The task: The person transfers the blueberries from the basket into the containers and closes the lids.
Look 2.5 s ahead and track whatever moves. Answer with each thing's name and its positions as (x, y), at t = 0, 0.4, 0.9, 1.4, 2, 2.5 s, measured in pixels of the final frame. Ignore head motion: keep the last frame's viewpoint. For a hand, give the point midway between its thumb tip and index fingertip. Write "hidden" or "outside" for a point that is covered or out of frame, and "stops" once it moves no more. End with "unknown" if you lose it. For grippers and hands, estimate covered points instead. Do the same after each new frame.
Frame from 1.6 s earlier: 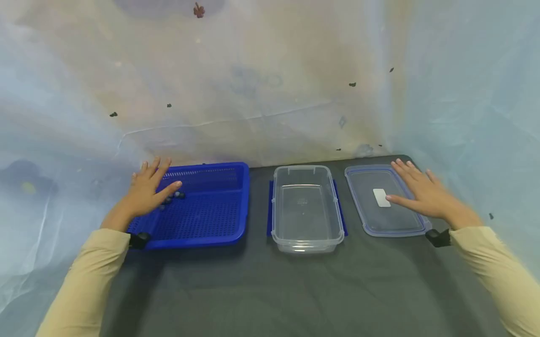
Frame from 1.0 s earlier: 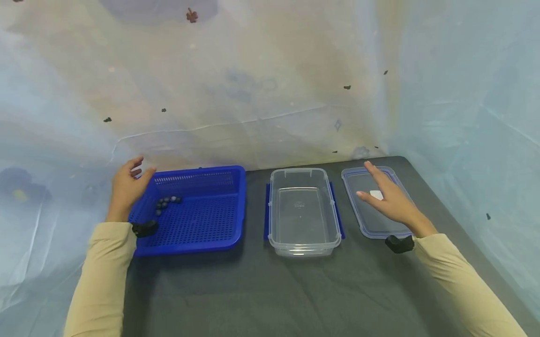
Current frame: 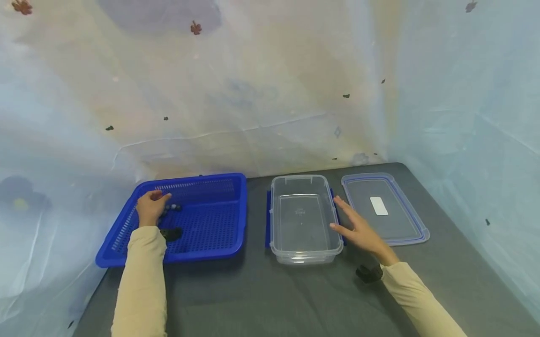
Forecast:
dark blueberry: (179, 207) (179, 207) (183, 210) (183, 212) (178, 196) (179, 178)
left hand: (158, 194) (166, 202) (174, 208) (175, 213) (171, 196) (171, 178)

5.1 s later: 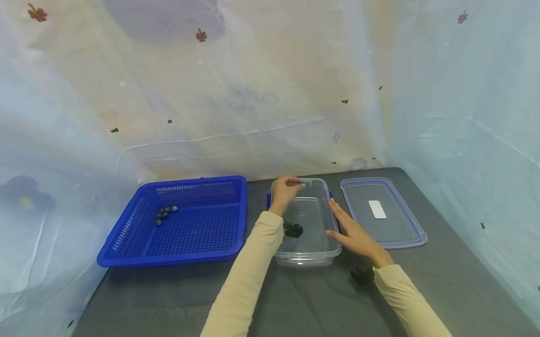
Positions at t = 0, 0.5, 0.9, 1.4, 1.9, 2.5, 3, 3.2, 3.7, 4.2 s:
dark blueberry: (304, 184) (310, 196) (310, 206) (308, 206) (304, 206) (299, 205) stops
left hand: (299, 184) (308, 199) (307, 208) (303, 209) (302, 200) (294, 179) (273, 172) (259, 169) (216, 168) (164, 178)

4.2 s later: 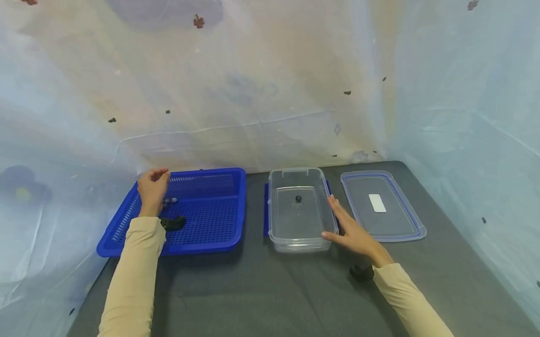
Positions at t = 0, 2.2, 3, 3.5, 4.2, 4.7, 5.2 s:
dark blueberry: hidden (167, 211) (170, 208) (171, 207) (175, 187) (186, 168) (217, 158)
left hand: (163, 171) (160, 212) (161, 212) (162, 203) (167, 180) (180, 166) (212, 158)

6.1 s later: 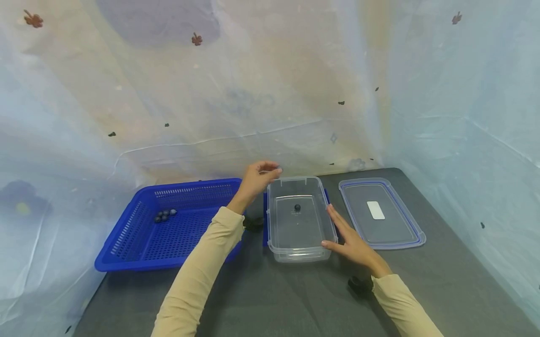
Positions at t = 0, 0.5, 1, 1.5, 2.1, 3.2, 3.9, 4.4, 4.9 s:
dark blueberry: (280, 169) (299, 176) (304, 188) (308, 202) (314, 216) stops
left hand: (276, 170) (294, 174) (302, 188) (306, 204) (311, 216) (309, 195) (274, 165) (231, 157) (186, 166)

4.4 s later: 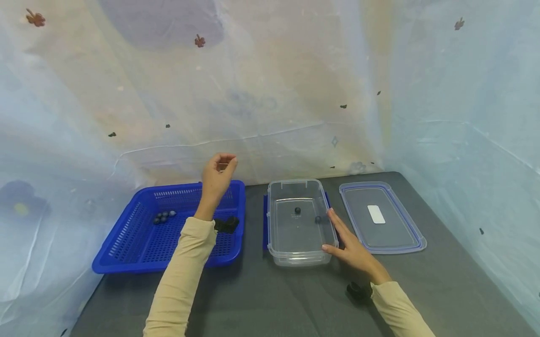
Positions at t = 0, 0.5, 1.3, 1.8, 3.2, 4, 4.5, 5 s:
dark blueberry: (164, 219) hidden hidden hidden hidden (172, 215) (169, 205) (173, 193)
left hand: (232, 159) (187, 167) (156, 197) (154, 212) (161, 221) (164, 217) (159, 206) (164, 195)

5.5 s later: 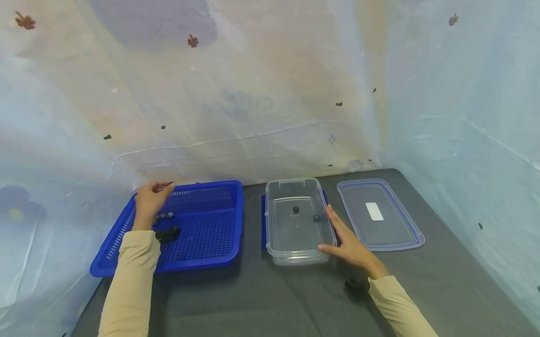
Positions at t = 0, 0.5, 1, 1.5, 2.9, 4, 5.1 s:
dark blueberry: (174, 183) (194, 168) (236, 164) (275, 172) (308, 205) (312, 218) (309, 217)
left hand: (166, 184) (188, 167) (231, 165) (270, 174) (304, 206) (307, 220) (304, 195)

